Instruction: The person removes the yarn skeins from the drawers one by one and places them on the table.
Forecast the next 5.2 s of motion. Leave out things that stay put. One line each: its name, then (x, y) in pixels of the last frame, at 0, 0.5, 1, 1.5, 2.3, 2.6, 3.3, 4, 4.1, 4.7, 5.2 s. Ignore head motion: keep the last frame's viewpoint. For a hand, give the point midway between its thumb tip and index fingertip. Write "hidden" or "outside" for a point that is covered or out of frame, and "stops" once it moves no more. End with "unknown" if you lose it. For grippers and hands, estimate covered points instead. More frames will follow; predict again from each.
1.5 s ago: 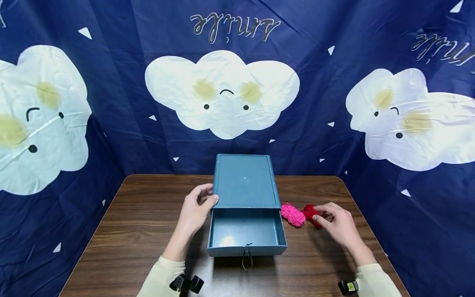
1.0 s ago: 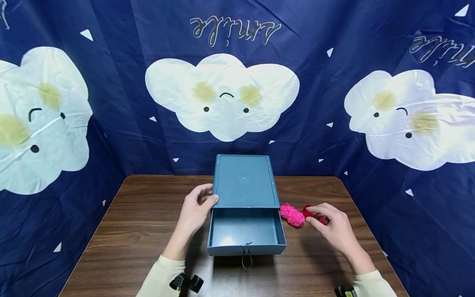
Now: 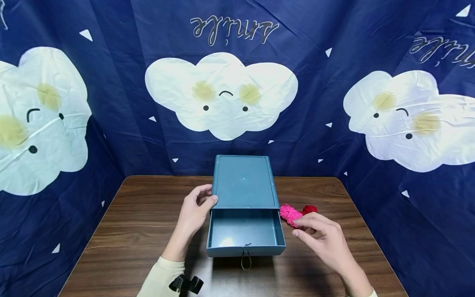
blue upper drawer with loop pull: (246, 235) (246, 235) (246, 235) (246, 235) (246, 235) (246, 235) (246, 235) (249, 234) (249, 233) (248, 227) (250, 223)
right hand: (288, 229) (281, 239) (275, 245) (270, 255) (260, 273) (256, 274) (246, 279) (247, 270) (247, 268) (247, 254) (248, 248)

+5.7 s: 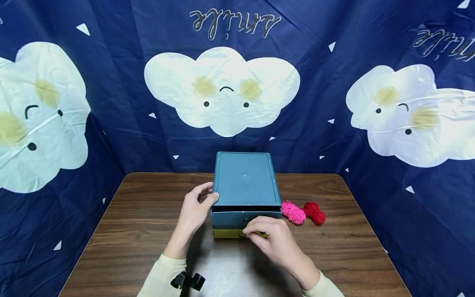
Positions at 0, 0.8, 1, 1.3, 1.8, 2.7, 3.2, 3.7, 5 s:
right hand: (238, 235) (238, 227) (239, 227) (242, 227) (246, 229) (242, 236) (238, 239) (236, 240) (236, 249)

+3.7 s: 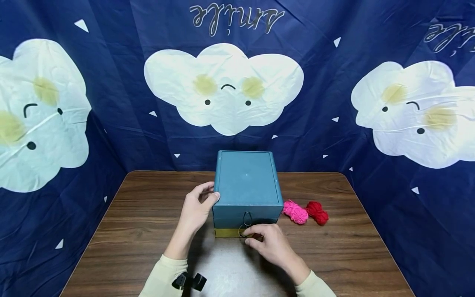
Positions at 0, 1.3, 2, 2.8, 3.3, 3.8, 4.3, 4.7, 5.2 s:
lime green yarn skein: hidden (256, 236) (256, 236) (256, 236) (256, 236) (256, 236) (256, 236) (249, 248) (252, 251)
right hand: (238, 239) (238, 249) (237, 263) (237, 269) (244, 260) (248, 245) (247, 243) stops

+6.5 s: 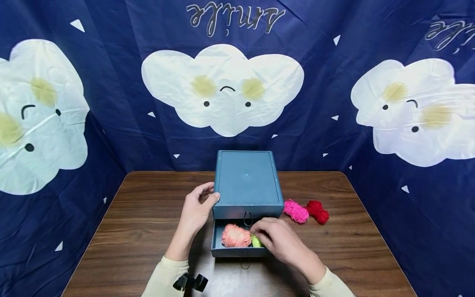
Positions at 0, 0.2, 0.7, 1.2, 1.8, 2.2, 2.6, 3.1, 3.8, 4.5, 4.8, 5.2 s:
lime green yarn skein: (257, 240) (255, 243) (263, 238) (275, 230) (283, 232) (285, 233) (288, 228) (291, 222) (297, 227) (290, 225) (294, 226) (296, 229)
right hand: (247, 235) (249, 237) (258, 231) (273, 222) (284, 222) (285, 224) (287, 221) (289, 217) (291, 221) (292, 220) (291, 220) (287, 218)

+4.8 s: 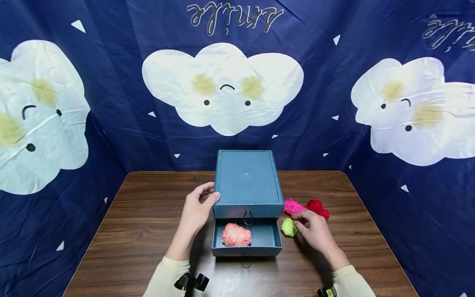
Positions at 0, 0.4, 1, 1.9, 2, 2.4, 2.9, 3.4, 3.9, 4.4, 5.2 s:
peach yarn skein: (237, 235) (237, 235) (237, 235) (237, 235) (237, 235) (237, 235) (237, 235) (237, 235) (236, 238) (239, 237) (249, 231)
right hand: (288, 222) (284, 219) (276, 224) (256, 236) (254, 237) (248, 238) (242, 238) (240, 238) (238, 238) (242, 238) (256, 232)

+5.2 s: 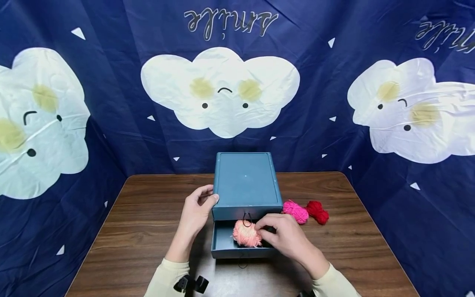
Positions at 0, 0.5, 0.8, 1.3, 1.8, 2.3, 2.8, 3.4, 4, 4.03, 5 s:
peach yarn skein: (247, 233) (255, 232) (259, 231) (269, 228) (282, 227) (296, 222) (306, 224) (311, 223) (310, 234) (310, 234) (313, 229)
right hand: (251, 232) (259, 231) (264, 230) (276, 226) (290, 226) (304, 225) (313, 226) (317, 226) (317, 235) (317, 235) (318, 231)

